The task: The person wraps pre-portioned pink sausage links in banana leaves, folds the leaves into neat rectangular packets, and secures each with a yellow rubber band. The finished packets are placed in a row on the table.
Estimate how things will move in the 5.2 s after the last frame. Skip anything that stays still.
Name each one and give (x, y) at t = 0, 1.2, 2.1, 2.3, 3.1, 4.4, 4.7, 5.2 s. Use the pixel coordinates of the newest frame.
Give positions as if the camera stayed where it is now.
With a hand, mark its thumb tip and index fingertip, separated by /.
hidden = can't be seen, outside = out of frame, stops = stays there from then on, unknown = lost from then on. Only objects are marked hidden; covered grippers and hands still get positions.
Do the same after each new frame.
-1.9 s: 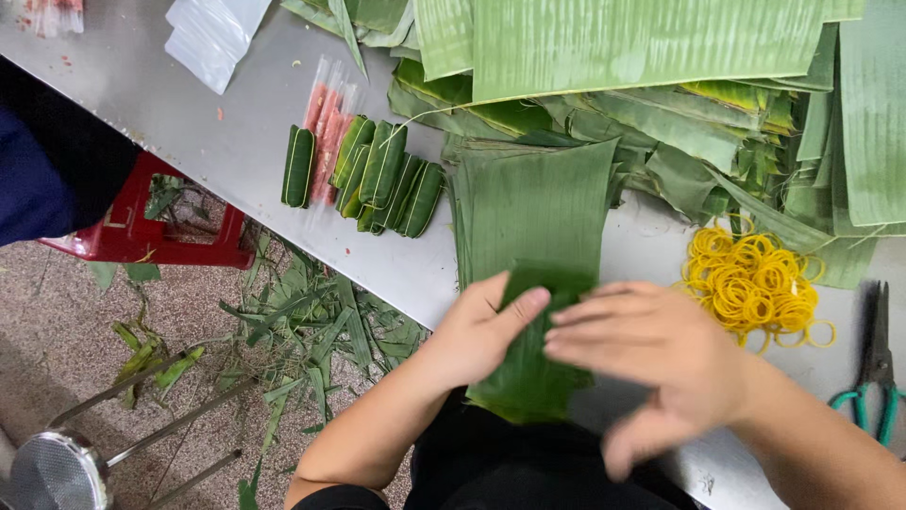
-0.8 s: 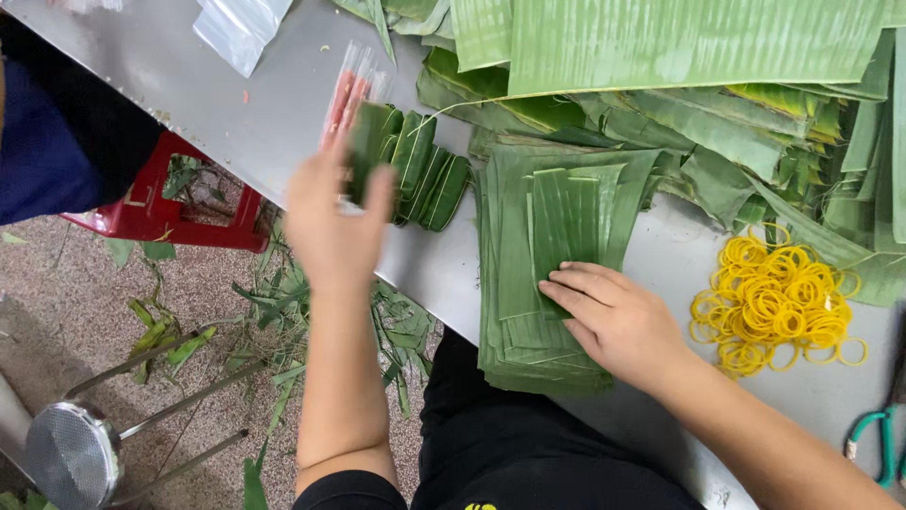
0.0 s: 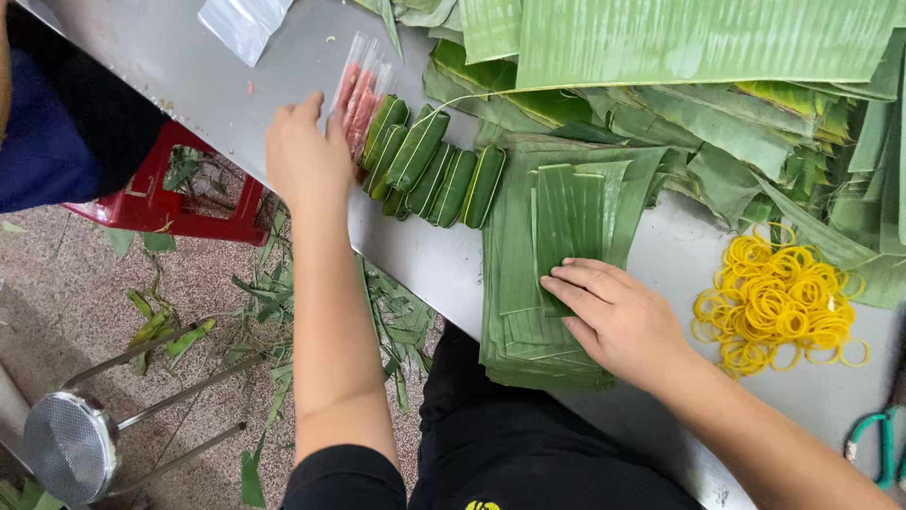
small dark green banana leaf pieces: (572, 238) (570, 241) (572, 230) (572, 213) (553, 212) hidden hidden hidden
banana leaf wrapper packet: (545, 255) (545, 255) (545, 255) (545, 255) (580, 246) (575, 216) (579, 206) (580, 178)
left hand: (339, 111)/(322, 96) (529, 274)/(512, 286) (557, 292)/(558, 264) (563, 256)/(554, 238) (534, 318)/(543, 288) (559, 227)/(563, 204) (555, 231)/(560, 199) (557, 203)/(569, 152)
right hand: (569, 321)/(548, 282) (605, 288)/(609, 309) (591, 292)/(587, 260) (593, 269)/(591, 243) (577, 246)/(571, 208) (576, 247)/(578, 210) (582, 233)/(583, 194) (578, 205)/(582, 160)

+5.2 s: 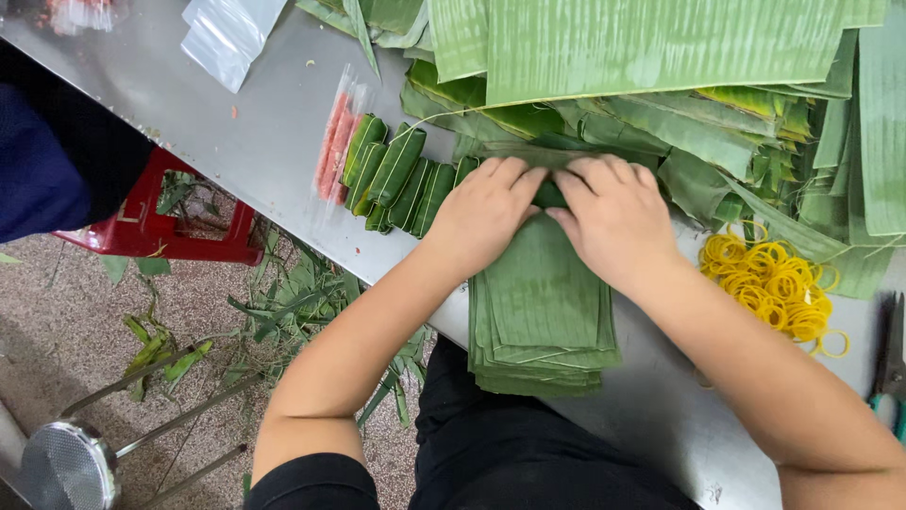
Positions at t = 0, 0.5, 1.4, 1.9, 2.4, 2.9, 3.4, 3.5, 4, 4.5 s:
banana leaf wrapper packet: (548, 191) (544, 293) (554, 316) (564, 354) (555, 332) (591, 362) (614, 345) (614, 345) (589, 351) (540, 338)
left hand: (537, 214)/(544, 164) (561, 312)/(565, 251) (545, 368)/(547, 255) (543, 365)/(576, 307) (552, 402)/(551, 282) (569, 397)/(589, 311) (590, 401)/(578, 295) (588, 403)/(578, 291) (561, 420)/(589, 283) (497, 395)/(555, 279)
right hand: (556, 215)/(557, 171) (574, 310)/(583, 232) (566, 367)/(560, 284) (559, 369)/(548, 343) (589, 333)/(584, 281) (599, 328)/(582, 312) (741, 244)/(752, 248) (747, 249)/(758, 254) (623, 339)/(623, 323) (585, 343)/(587, 333)

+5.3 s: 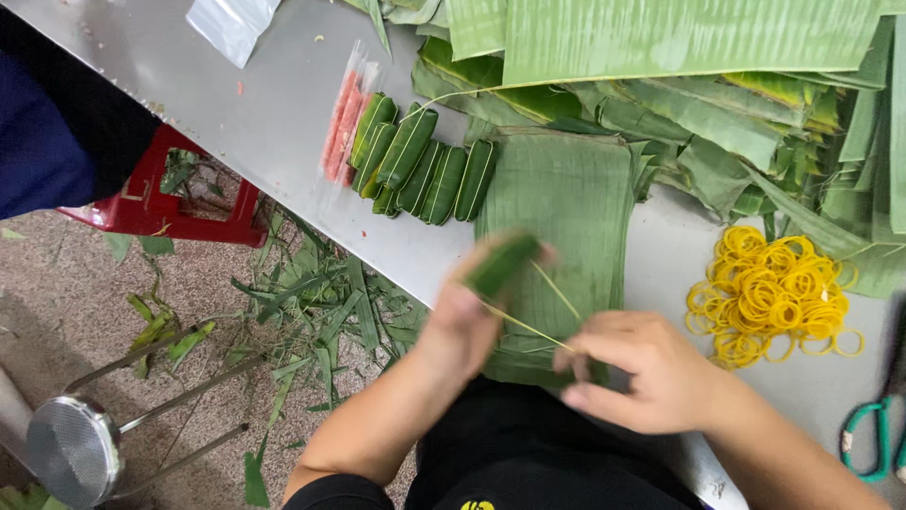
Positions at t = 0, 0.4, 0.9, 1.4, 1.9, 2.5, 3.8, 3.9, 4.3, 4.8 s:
banana leaf wrapper packet: (501, 265) (565, 366) (571, 313) (512, 320) (494, 301) (491, 303) hidden hidden hidden hidden
yellow rubber band: (545, 323) (587, 318) (593, 326) (524, 317) (512, 304) (509, 306) hidden hidden hidden hidden
large banana leaf sheet: (687, 38) (687, 38) (687, 38) (687, 38) (687, 38) (771, 27) (605, 126) (585, 131) (641, 116) (602, 156)
torn banana leaf strips: hidden hidden hidden hidden hidden hidden hidden hidden (415, 159) (418, 129)
left hand: (492, 298)/(527, 228) (566, 383)/(535, 344) (570, 364)/(565, 250) (496, 378)/(520, 264) (488, 357)/(495, 251) (504, 360)/(489, 250) (482, 173)/(504, 159) (465, 167)/(480, 169) (410, 159)/(452, 139) (495, 205)/(515, 193)
right hand: (578, 401)/(574, 377) (585, 316)/(567, 272) (589, 352)/(565, 293) (559, 299)/(551, 296) (642, 116)/(666, 56) (804, 12)/outside (709, 209)/(654, 206) (705, 213)/(654, 212) (683, 242)/(661, 225) (699, 221)/(695, 188)

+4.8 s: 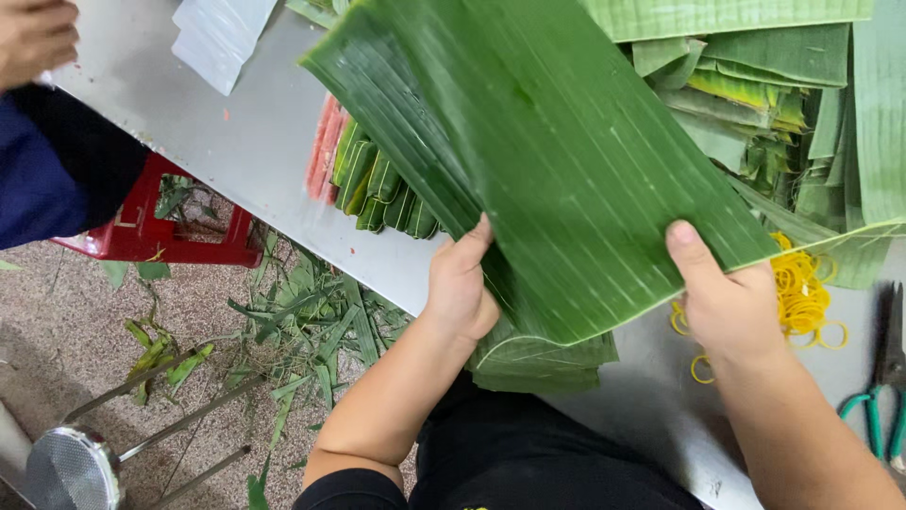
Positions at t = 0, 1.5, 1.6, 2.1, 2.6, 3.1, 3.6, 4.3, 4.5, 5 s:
large banana leaf sheet: (580, 163) (642, 61) stops
torn banana leaf strips: (403, 142) (606, 361) (606, 343) (579, 226) (581, 255) (542, 272) (542, 254) (554, 262) (554, 257) (553, 239)
pink sausage link in plastic: hidden hidden hidden hidden hidden hidden (516, 285) (565, 326) (560, 317) hidden
banana leaf wrapper packet: (536, 238) (536, 238) (536, 238) (544, 272) (551, 291) (576, 284) stops
stack of cut banana leaves: (545, 361) (545, 361) (545, 361) (550, 268) (559, 289) (566, 283) stops
left hand: (482, 213)/(501, 201) (601, 382)/(593, 364) (581, 366)/(575, 341) (518, 329)/(479, 256) (524, 373)/(485, 297) (328, 121)/(318, 105) (527, 296)/(526, 278) (549, 347)/(540, 325) (551, 356)/(554, 324) (549, 303)/(545, 284)
right hand: (678, 223)/(674, 190) (621, 330)/(637, 317) (628, 338)/(615, 304) (605, 288)/(594, 257) (623, 318)/(620, 300) (531, 369)/(514, 327) (560, 334)/(548, 297) (588, 357)/(588, 327) (585, 352)/(576, 320) (579, 305)/(578, 280)

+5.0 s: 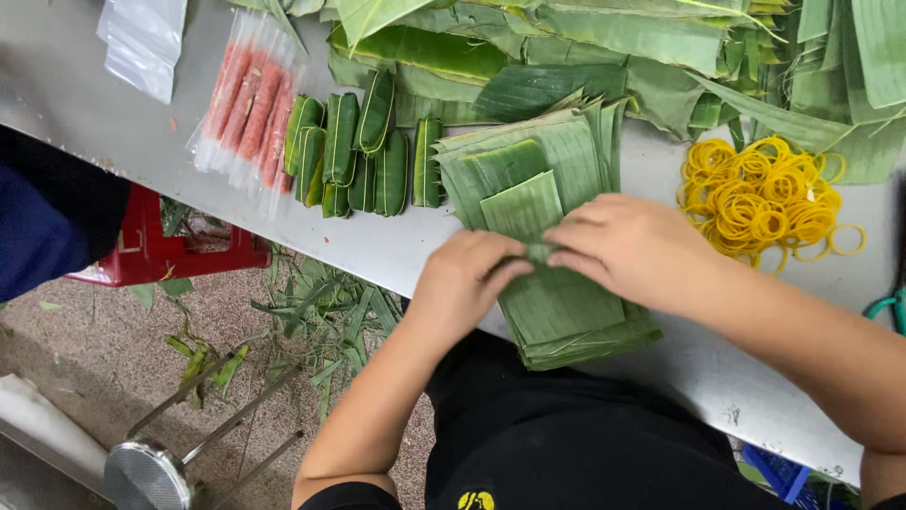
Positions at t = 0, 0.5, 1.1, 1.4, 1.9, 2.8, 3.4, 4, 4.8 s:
torn banana leaf strips: (517, 203) (512, 184) (520, 250) (520, 248) (525, 235) hidden hidden hidden hidden
banana leaf wrapper packet: (555, 262) (555, 262) (529, 212) (533, 211) (530, 252) (507, 185) (501, 248) (527, 277) (530, 341)
left hand: (526, 270)/(519, 251) (517, 234)/(508, 217) (544, 342)/(545, 311) (523, 298)/(529, 276) (525, 289)/(528, 258) (515, 206)/(493, 153) (526, 266)/(527, 217) (527, 342)/(514, 212) (535, 333)/(581, 303)
right hand: (558, 267)/(553, 241) (553, 234)/(533, 207) (559, 286)/(536, 246) (557, 300)/(545, 259) (549, 283)/(545, 247) (540, 205)/(525, 159) (546, 261)/(534, 199) (550, 326)/(530, 247) (523, 350)/(514, 316)

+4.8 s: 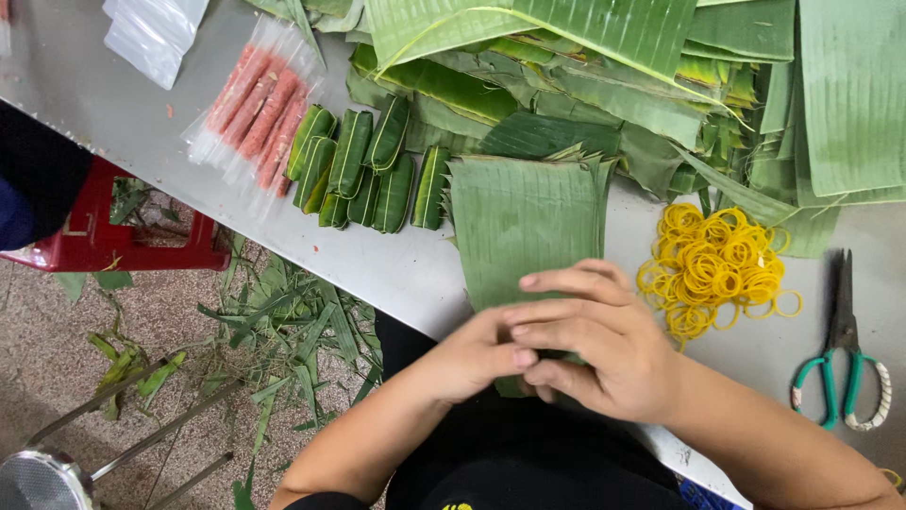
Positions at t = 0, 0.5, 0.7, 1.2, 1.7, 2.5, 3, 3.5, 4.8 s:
banana leaf wrapper packet: (531, 361) (552, 322) (564, 348) (548, 322) (517, 315) (494, 276) (491, 274) (541, 344) (499, 330)
yellow rubber band: hidden hidden hidden hidden hidden (519, 293) (515, 297) (560, 281) (493, 324)
left hand: (534, 355)/(570, 331) (528, 359)/(562, 277) (561, 391)/(560, 290) (551, 373)/(537, 258) (526, 384)/(508, 251) (489, 329)/(494, 232) (476, 319)/(498, 235) (526, 390)/(530, 284) (507, 393)/(525, 271)
right hand: (525, 369)/(521, 336) (573, 296)/(557, 284) (571, 305)/(561, 296) (705, 224)/(707, 225) (547, 317)/(549, 295) (533, 304)/(541, 295) (527, 307)/(534, 298) (592, 262)/(579, 278) (524, 343)/(533, 332)

